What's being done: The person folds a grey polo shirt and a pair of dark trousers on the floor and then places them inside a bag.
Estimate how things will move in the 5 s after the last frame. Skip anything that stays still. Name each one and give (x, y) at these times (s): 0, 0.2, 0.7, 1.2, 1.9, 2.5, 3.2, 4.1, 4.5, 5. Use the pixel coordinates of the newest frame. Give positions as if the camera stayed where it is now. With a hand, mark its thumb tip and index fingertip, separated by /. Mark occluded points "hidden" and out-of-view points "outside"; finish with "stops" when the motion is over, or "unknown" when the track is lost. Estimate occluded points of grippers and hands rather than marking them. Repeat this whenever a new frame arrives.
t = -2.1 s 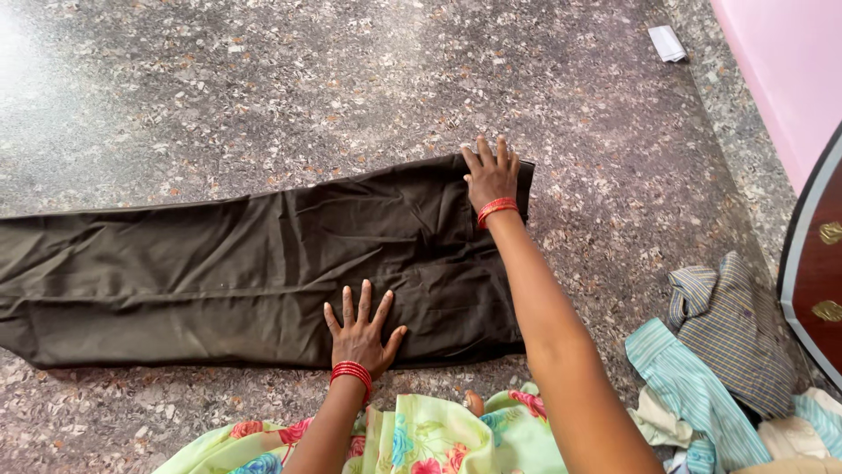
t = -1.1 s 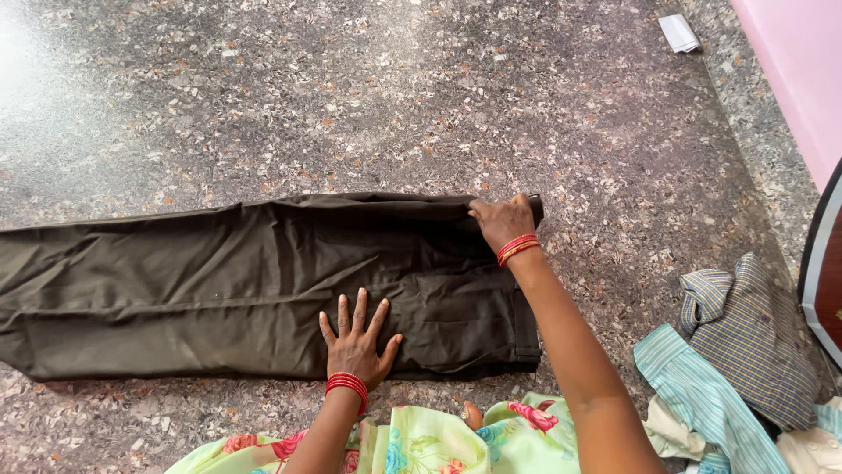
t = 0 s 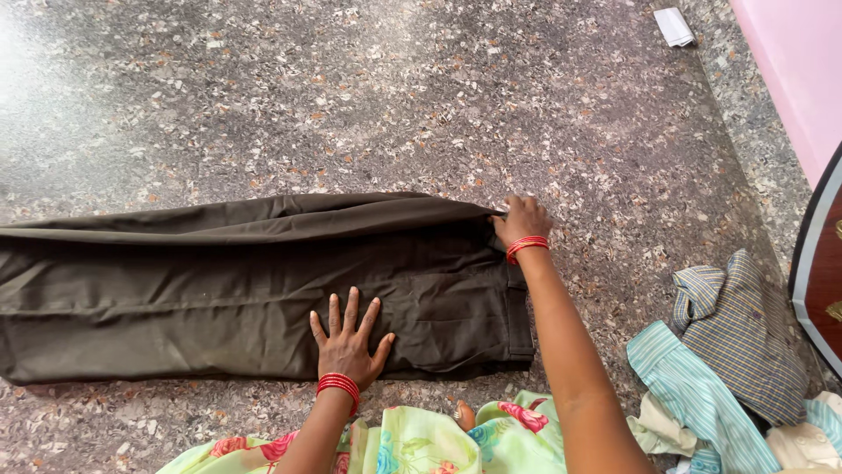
dark trousers: (263, 290) (262, 290) (262, 289) (269, 282) (298, 283) (299, 281) (297, 281) (327, 274) (353, 270) (353, 263)
left hand: (391, 336)/(375, 298) (391, 337)/(375, 299) (392, 334)/(377, 296) (365, 270)/(352, 257) (329, 222)/(329, 215) (446, 265)/(442, 225) (450, 281)/(439, 233) (338, 313)/(319, 274) (338, 306)/(315, 275) (223, 318)/(210, 353)
right hand: (494, 218)/(509, 201) (497, 217)/(519, 226) (502, 198)/(527, 175) (479, 241)/(505, 216) (538, 227)/(535, 214) (521, 220)/(533, 221) (521, 207)/(543, 179) (508, 224)/(536, 188) (379, 266)/(409, 237) (357, 284)/(384, 251)

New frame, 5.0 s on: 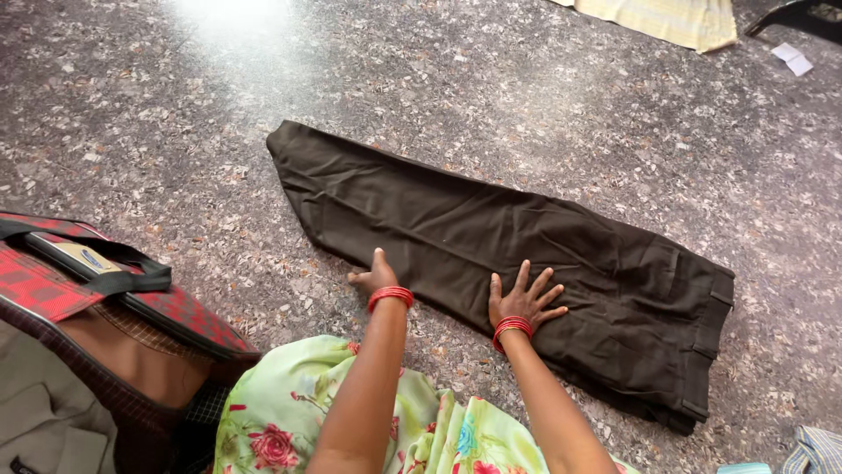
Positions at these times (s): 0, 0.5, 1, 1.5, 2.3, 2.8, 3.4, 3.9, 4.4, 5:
dark trousers: (500, 257) (497, 255) (483, 254) (450, 259) (448, 229) (442, 234) (446, 235) (425, 231) (425, 233) (406, 233)
left hand: (377, 249)/(350, 272) (300, 204)/(311, 203) (252, 212)/(228, 241) (238, 253)/(233, 249) (472, 296)/(454, 264) (470, 297)/(454, 264) (469, 299)/(453, 267) (467, 300)/(451, 268) (467, 298)/(452, 266) (429, 303)/(421, 265)
right hand: (494, 276)/(529, 261) (497, 277)/(532, 260) (496, 277)/(531, 260) (496, 283)/(531, 263) (685, 348)/(720, 372) (670, 359)/(687, 398) (649, 311)/(657, 310) (531, 323)/(527, 303) (493, 317)/(527, 276) (495, 337)/(515, 307)

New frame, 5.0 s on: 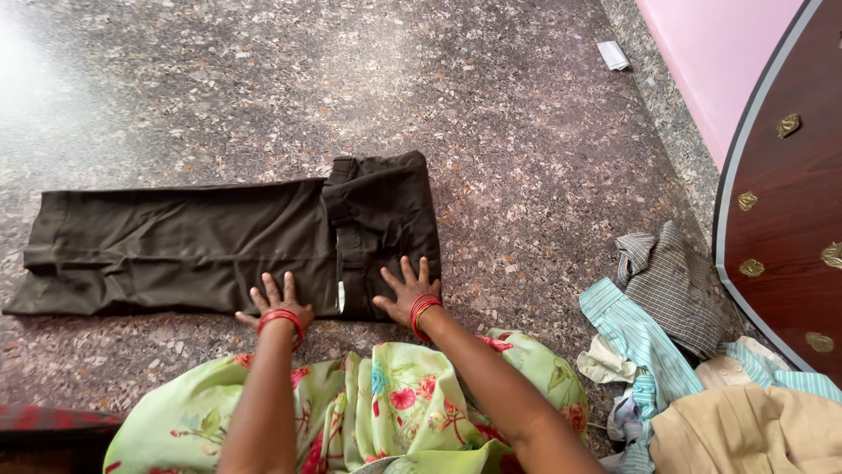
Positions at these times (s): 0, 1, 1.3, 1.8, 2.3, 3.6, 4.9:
dark trousers: (250, 248) (251, 273) (252, 270) (244, 277) stops
left hand: (307, 302)/(285, 273) (339, 244)/(338, 234) (368, 274)/(368, 258) (338, 250)/(318, 227) (356, 278)/(328, 229) (350, 249)/(338, 249) (355, 256)/(352, 252)
right hand: (374, 302)/(384, 269) (367, 303)/(380, 288) (372, 270)/(363, 232) (374, 294)/(362, 290) (383, 312)/(372, 306) (383, 262)/(374, 254) (351, 278)/(362, 270)

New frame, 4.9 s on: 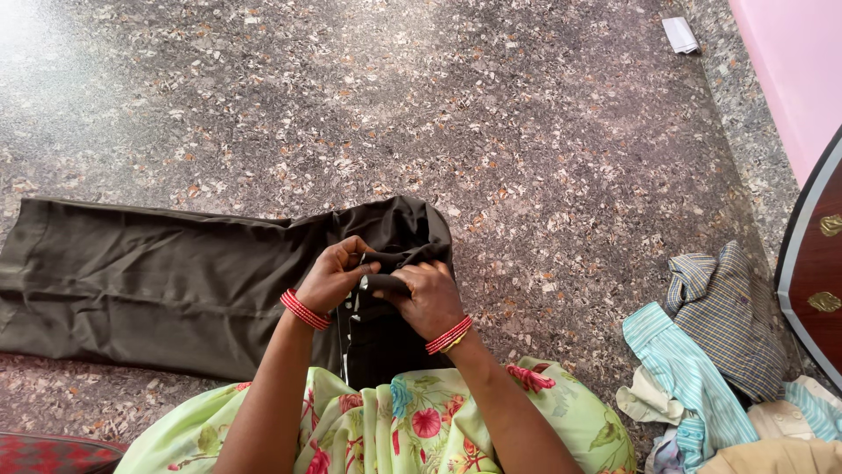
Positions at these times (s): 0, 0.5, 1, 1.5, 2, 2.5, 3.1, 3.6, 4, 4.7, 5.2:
left hand: (377, 267)/(374, 262) (381, 267)/(380, 255) (353, 249)/(346, 227) (329, 237)/(339, 222) (373, 261)/(352, 223) (378, 252)/(354, 212) (374, 239)/(351, 204) (366, 245)/(349, 210) (373, 254)/(350, 220) (284, 224)/(276, 219) (361, 274)/(355, 243)
right hand: (374, 299)/(386, 287) (380, 292)/(394, 279) (401, 260)/(419, 243) (379, 289)/(408, 245) (380, 281)/(411, 240) (393, 235)/(409, 203) (386, 270)/(413, 237) (391, 274)/(415, 239) (398, 277)/(421, 241) (359, 265)/(373, 229) (371, 254)/(374, 227)

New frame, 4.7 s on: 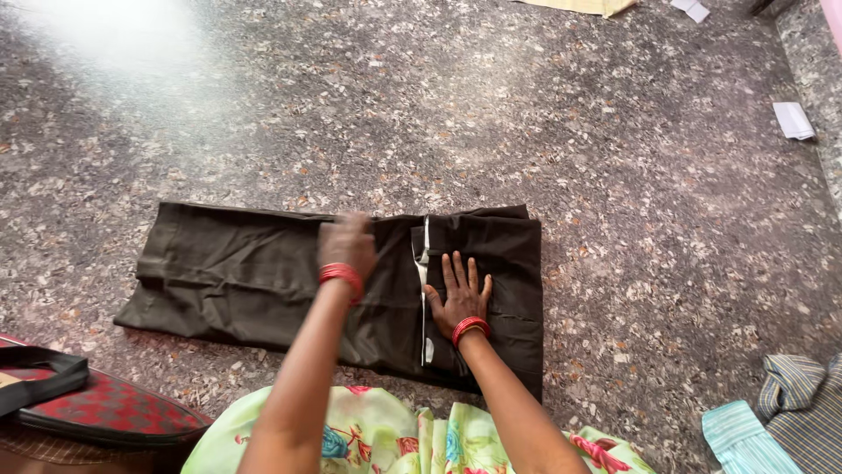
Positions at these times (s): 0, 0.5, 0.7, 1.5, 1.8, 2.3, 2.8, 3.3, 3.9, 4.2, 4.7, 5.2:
dark trousers: (345, 300) (345, 300) (329, 291) (363, 320) (359, 310) (361, 301) (355, 298) (360, 296) (361, 309) (362, 305) (367, 299) (365, 298)
left hand: (365, 235)/(358, 229) (427, 294)/(425, 263) (429, 293)/(425, 263) (469, 293)/(475, 290) (460, 285)/(466, 282) (404, 286)/(413, 284) (355, 245)/(362, 238) (352, 258)/(329, 239) (430, 317)/(405, 278) (433, 320)/(405, 278) (434, 317)/(402, 276) (433, 319)/(410, 278)
right hand: (427, 285)/(445, 253) (438, 278)/(445, 252) (511, 295)/(535, 276) (466, 362)/(480, 314) (414, 364)/(433, 311) (429, 325)/(446, 288) (403, 344)/(418, 299) (363, 393)/(378, 327) (440, 349)/(440, 308) (429, 241)/(445, 207) (413, 223)/(433, 212) (421, 216)/(445, 191)

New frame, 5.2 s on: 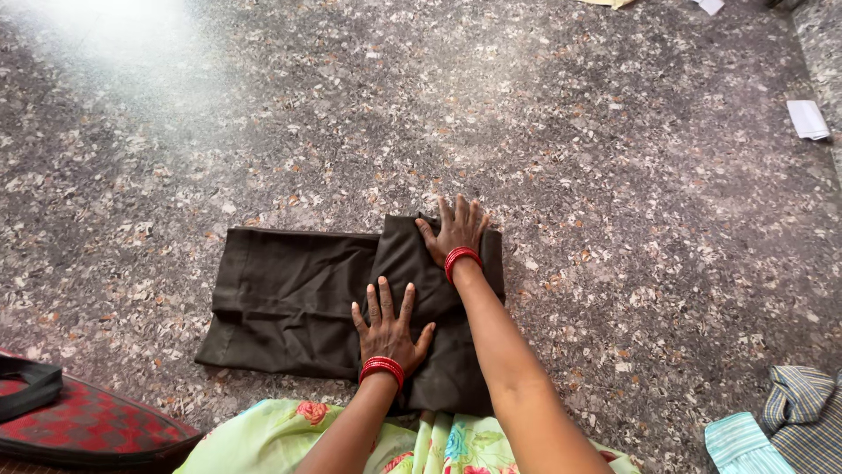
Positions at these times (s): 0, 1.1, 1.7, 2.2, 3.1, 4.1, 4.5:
dark trousers: (362, 303) (356, 312) (378, 298) (412, 292) (437, 291) (426, 345) (421, 340)
left hand: (431, 326)/(408, 284) (426, 323)/(404, 287) (291, 306)/(237, 339) (337, 271)/(327, 278) (402, 330)/(351, 308) (387, 361)/(357, 313) (420, 339)/(397, 305)
right hand: (420, 222)/(445, 196) (437, 284)/(469, 251) (443, 441)/(446, 391) (487, 398)/(498, 357) (423, 386)/(449, 357) (489, 363)/(505, 330) (422, 377)/(425, 332)

